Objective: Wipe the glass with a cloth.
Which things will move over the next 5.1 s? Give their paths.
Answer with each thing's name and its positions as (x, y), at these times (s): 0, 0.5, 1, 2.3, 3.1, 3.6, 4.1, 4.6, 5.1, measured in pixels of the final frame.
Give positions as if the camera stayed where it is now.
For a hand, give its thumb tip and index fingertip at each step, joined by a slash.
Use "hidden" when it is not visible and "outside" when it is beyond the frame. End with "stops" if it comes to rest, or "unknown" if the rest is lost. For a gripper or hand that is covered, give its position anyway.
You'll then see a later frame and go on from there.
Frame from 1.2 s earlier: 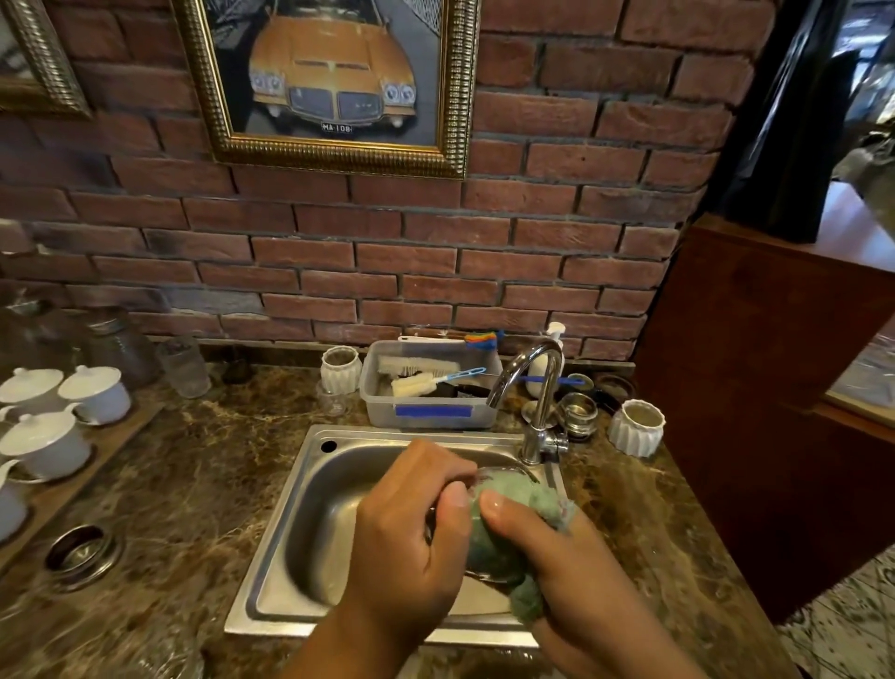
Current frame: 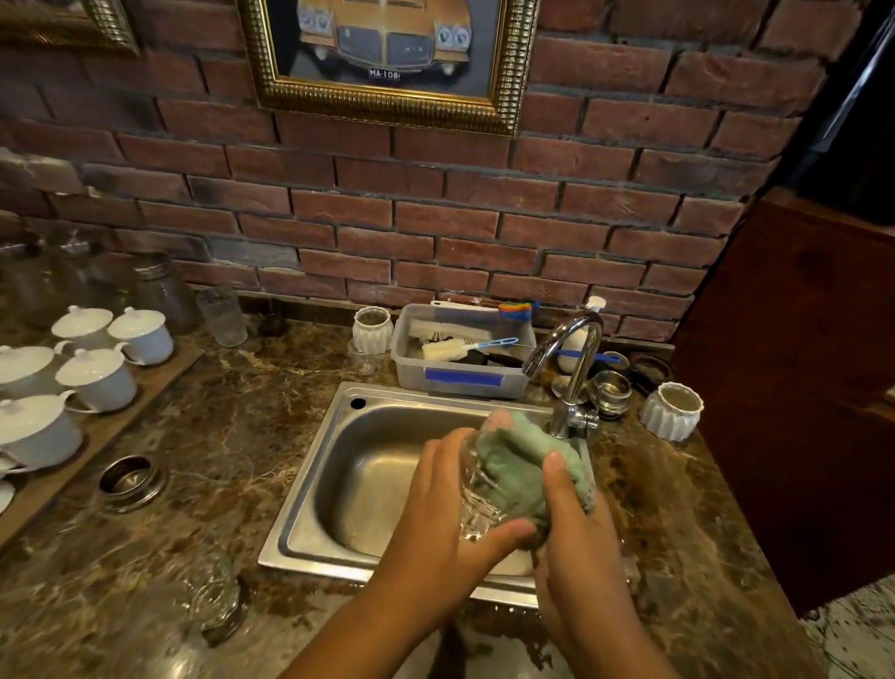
green cloth: (529, 469) (461, 574) (356, 615) (384, 594) (476, 640) outside (475, 667) (474, 675) (455, 673)
clear drinking glass: (485, 486) (417, 557) (322, 600) (289, 585) stops
left hand: (540, 525)/(498, 431) (452, 613)/(418, 484) (338, 655)/(323, 565) (314, 676)/(309, 653) (437, 632)/(417, 650) outside/(455, 661) (457, 658)/(440, 624) outside/(467, 632) outside/(437, 637)
right hand: (547, 457)/(527, 447) (460, 559)/(443, 558) (356, 598)/(346, 595) (409, 624)/(382, 574) (481, 640)/(472, 586) outside/(473, 634) (496, 657)/(503, 639) outside/(475, 638) outside/(484, 636)

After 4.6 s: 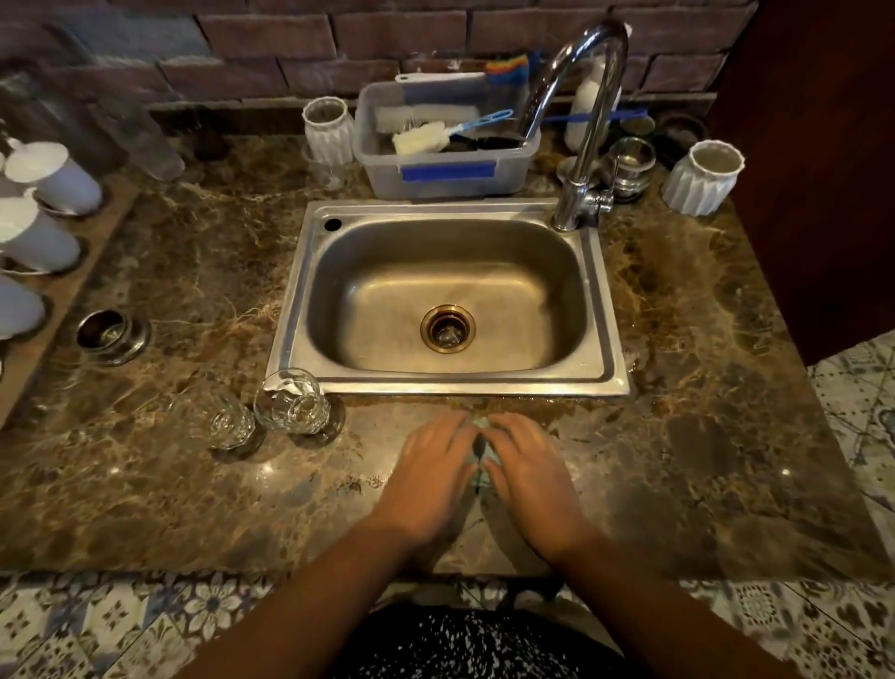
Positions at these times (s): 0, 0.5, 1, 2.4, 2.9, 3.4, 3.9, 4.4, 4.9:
green cloth: (482, 452) (466, 453) (454, 463) (419, 463) hidden hidden hidden hidden hidden
clear drinking glass: (294, 405) (294, 405) (294, 405) (283, 408) (168, 413) outside outside outside outside
clear drinking glass: (217, 417) (217, 417) (217, 417) (231, 425) (74, 476) outside outside outside outside
left hand: (472, 464)/(475, 421) (452, 484)/(448, 427) (444, 483)/(430, 426) (224, 437)/(241, 376) (78, 489)/(69, 431) outside outside outside outside
right hand: (486, 460)/(483, 424) (483, 474)/(492, 421) (480, 473)/(479, 427) (260, 423)/(263, 369) (150, 445)/(143, 381) outside outside outside outside

